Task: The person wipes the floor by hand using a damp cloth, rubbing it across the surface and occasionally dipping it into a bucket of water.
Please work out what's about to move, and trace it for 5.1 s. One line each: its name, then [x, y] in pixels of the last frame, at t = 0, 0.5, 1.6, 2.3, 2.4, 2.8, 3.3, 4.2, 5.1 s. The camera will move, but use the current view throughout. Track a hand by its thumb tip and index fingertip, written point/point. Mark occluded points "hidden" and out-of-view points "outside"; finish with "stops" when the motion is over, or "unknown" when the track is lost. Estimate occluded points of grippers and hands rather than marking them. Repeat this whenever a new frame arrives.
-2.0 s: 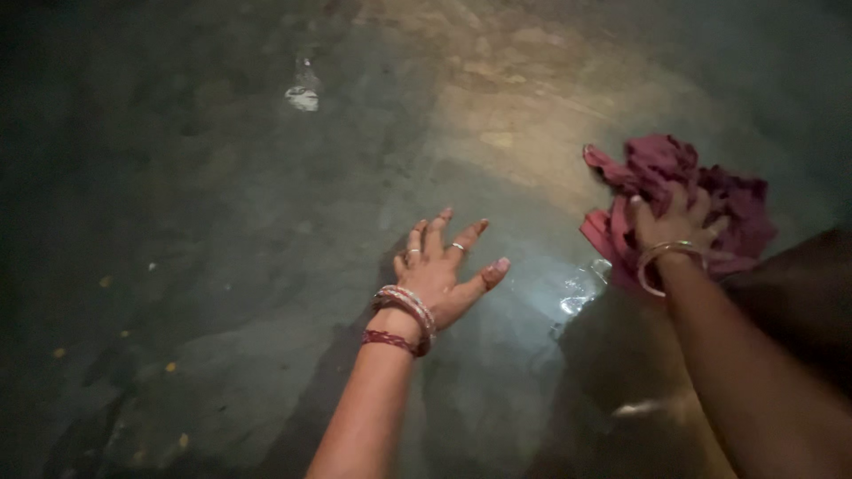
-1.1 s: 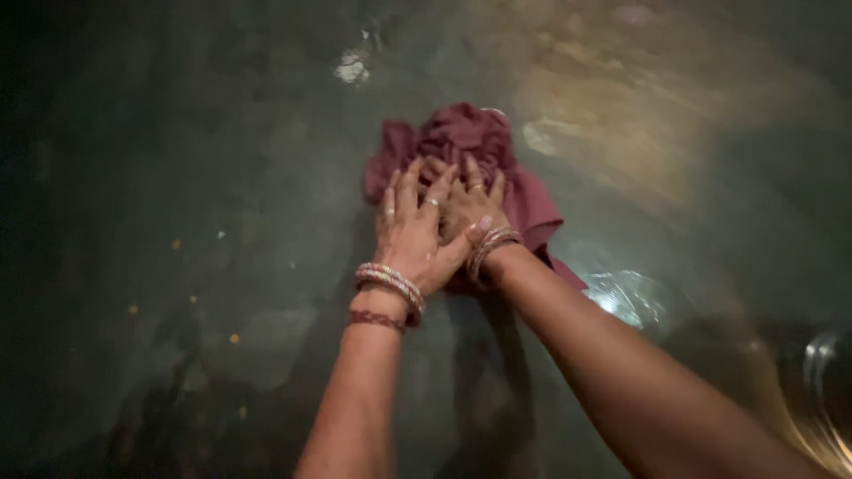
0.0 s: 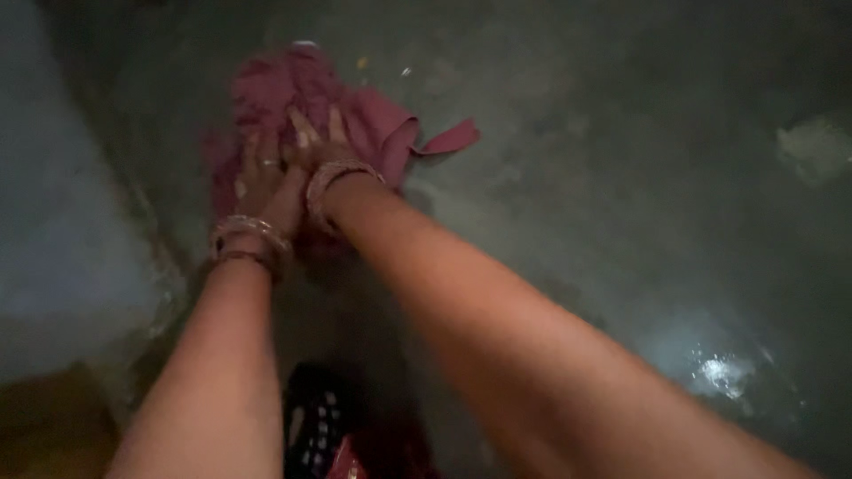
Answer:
maroon cloth: [309, 146] [335, 180] [329, 180] [343, 194] [350, 199] [374, 254] [372, 338] [272, 345] [316, 353]
left hand: [307, 145]/[274, 131] [336, 220]/[334, 179] [300, 218]/[285, 192] [362, 211]/[349, 180] [355, 244]/[366, 219] [340, 318]/[356, 287] [314, 311]/[317, 282] [272, 279]/[259, 240] [317, 326]/[298, 283]
right hand: [322, 229]/[276, 176] [306, 257]/[283, 201] [282, 232]/[273, 175] [299, 263]/[283, 204] [295, 260]/[288, 199] [324, 312]/[323, 249] [319, 409]/[325, 364] [218, 424]/[211, 383] [260, 403]/[259, 356]

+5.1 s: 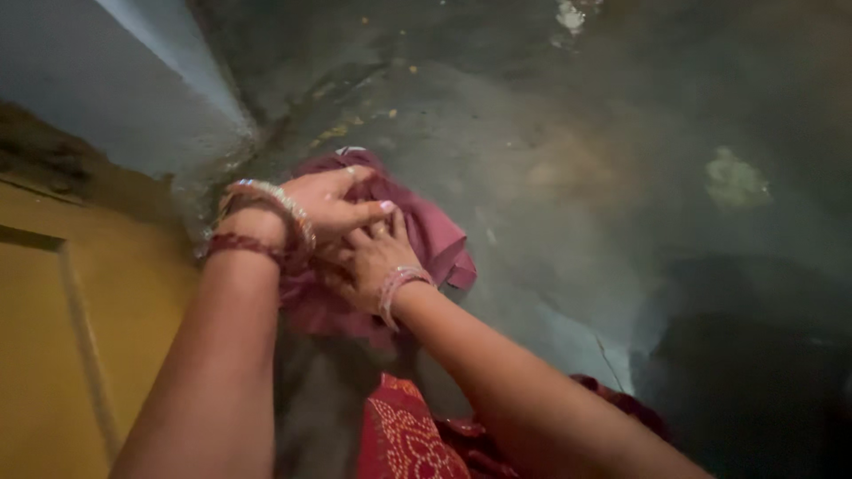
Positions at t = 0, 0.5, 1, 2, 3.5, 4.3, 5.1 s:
maroon cloth: [375, 246] [424, 288] [459, 261] [492, 262] [644, 271] [594, 320] [619, 281]
yellow wooden door: [80, 339] [80, 339] [80, 339] [80, 339] [80, 339] [321, 304] outside
left hand: [390, 208]/[368, 176] [405, 271]/[388, 214] [428, 413]/[423, 340] [476, 466]/[475, 397] outside outside [553, 239]/[602, 204]
right hand: [325, 280]/[324, 242] [399, 345]/[370, 302] [432, 302]/[425, 253] [464, 299]/[459, 256] [524, 306]/[556, 256] [550, 315]/[566, 286] [566, 261]/[597, 239]

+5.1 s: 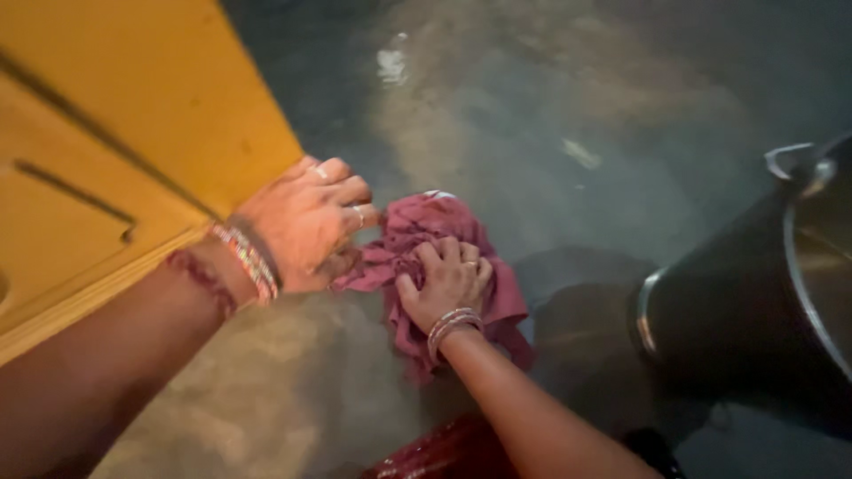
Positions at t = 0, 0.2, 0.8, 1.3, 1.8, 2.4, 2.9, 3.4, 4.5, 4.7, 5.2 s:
maroon cloth: [442, 279] [424, 273] [410, 263] [344, 224] [293, 247] [182, 360] [150, 389] [65, 474] outside outside outside
yellow wooden door: [120, 140] [112, 136] [106, 100] [74, 148] [49, 189] outside stops
left hand: [351, 258]/[373, 222] [347, 246]/[365, 208] [274, 228]/[282, 184] [213, 261]/[241, 207] [211, 279]/[207, 224] [181, 398]/[80, 283] [203, 420]/[133, 311] [135, 473]/[43, 411] outside outside outside
right hand: [399, 280]/[414, 255] [383, 280]/[399, 254] [357, 279]/[376, 248] [286, 245]/[289, 200] [217, 268]/[219, 228] [138, 335]/[116, 331] [141, 308]/[138, 301] [41, 433]/[47, 423] outside outside outside

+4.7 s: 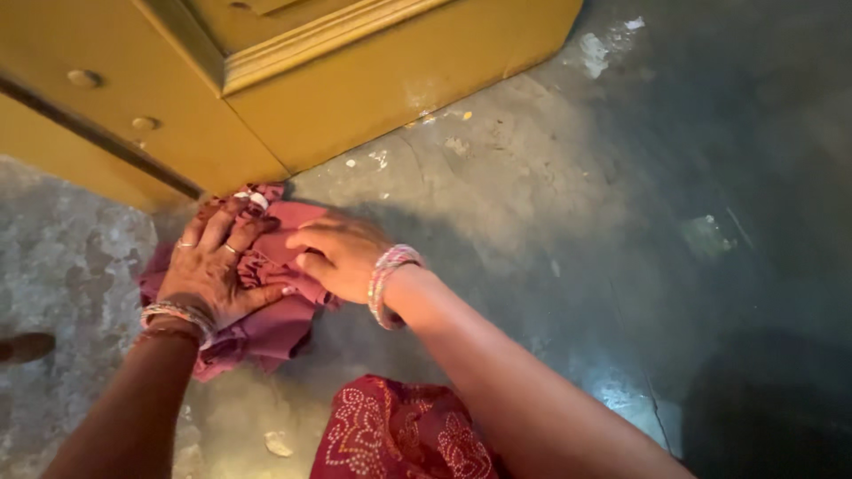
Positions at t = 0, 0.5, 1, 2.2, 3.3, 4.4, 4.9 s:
maroon cloth: [246, 279] [227, 289] [386, 278] [438, 231] [718, 180] [601, 250] [826, 260]
left hand: [287, 292]/[269, 221] [271, 288]/[200, 248] [448, 304]/[412, 227] [463, 184]/[412, 183] [600, 206]/[567, 118] [593, 236]/[570, 153] [632, 251]/[617, 163]
right hand: [304, 263]/[297, 246] [333, 236]/[324, 221] [405, 229]/[392, 217] [498, 214]/[498, 187] [682, 161]/[704, 131] [488, 308]/[502, 251] [750, 286]/[812, 242]

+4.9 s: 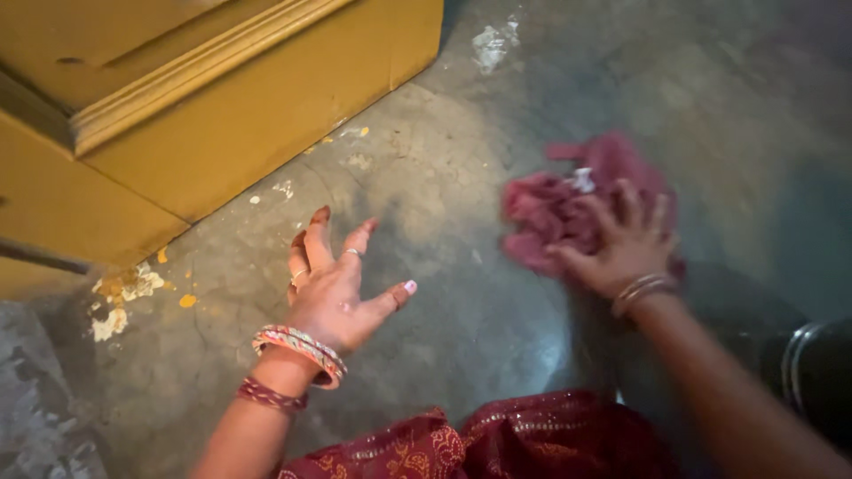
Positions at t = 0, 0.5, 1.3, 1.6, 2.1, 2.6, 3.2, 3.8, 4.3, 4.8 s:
maroon cloth: [592, 216] [630, 244] [674, 142] [732, 219] [551, 246] [540, 178] [550, 114] [570, 116] [750, 231] [675, 273]
left hand: [413, 295]/[371, 218] [484, 290]/[451, 210] [522, 297]/[521, 215] [539, 303]/[539, 226] [560, 318]/[554, 230] [567, 343]/[585, 256] [501, 205]/[502, 192] [528, 176]/[548, 145] [587, 239]/[614, 200] [647, 270]/[670, 225]
right hand: [553, 261]/[580, 204] [566, 285]/[615, 237] [639, 165]/[674, 118] [686, 227]/[735, 199] [506, 337]/[493, 269] [547, 266]/[492, 220] [511, 186]/[492, 114] [539, 196]/[515, 140] [694, 233]/[765, 208] [612, 306]/[670, 262]

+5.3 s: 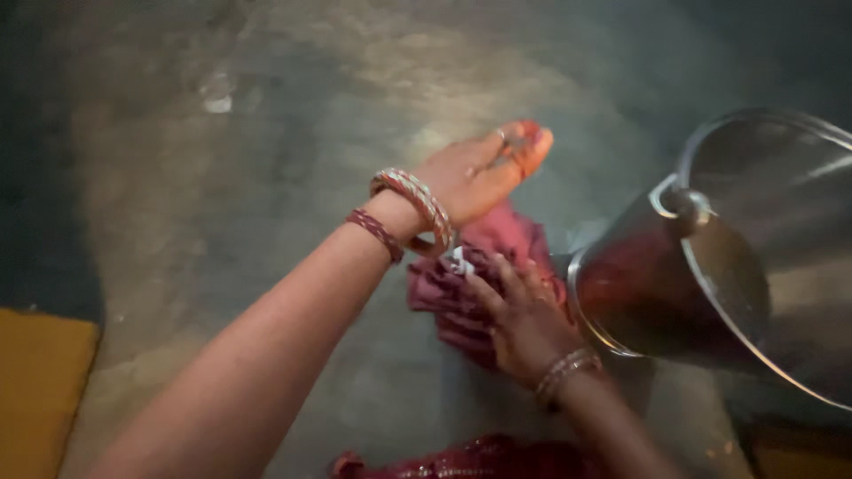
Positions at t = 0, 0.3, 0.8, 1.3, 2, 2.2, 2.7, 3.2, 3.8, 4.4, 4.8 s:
maroon cloth: [486, 286] [475, 297] [475, 297] [475, 297] [475, 297] [475, 297] [475, 297] [475, 297] [475, 297] [449, 303] [544, 219]
steel bucket: [732, 259] [732, 259] [757, 233] [591, 116] [257, 179] [173, 214] [102, 239] outside [37, 392] stops
left hand: [550, 148]/[527, 130] [580, 102]/[557, 120] [637, 163]/[609, 180] [477, 132]/[478, 113] [357, 80]/outside [410, 86]/outside [456, 108]/outside [471, 157]/[373, 17] [499, 257]/[482, 214] [458, 247]/[442, 198] [460, 235]/[445, 180]
right hand: [500, 336]/[471, 275] [575, 281]/[552, 232] [618, 285]/[632, 269] [552, 195]/[543, 177] [312, 283]/[317, 266] [282, 331]/[222, 272] [300, 227]/[283, 212] [263, 351]/[240, 307] [462, 283]/[434, 259] [378, 339]/[345, 279] [504, 201]/[502, 162]

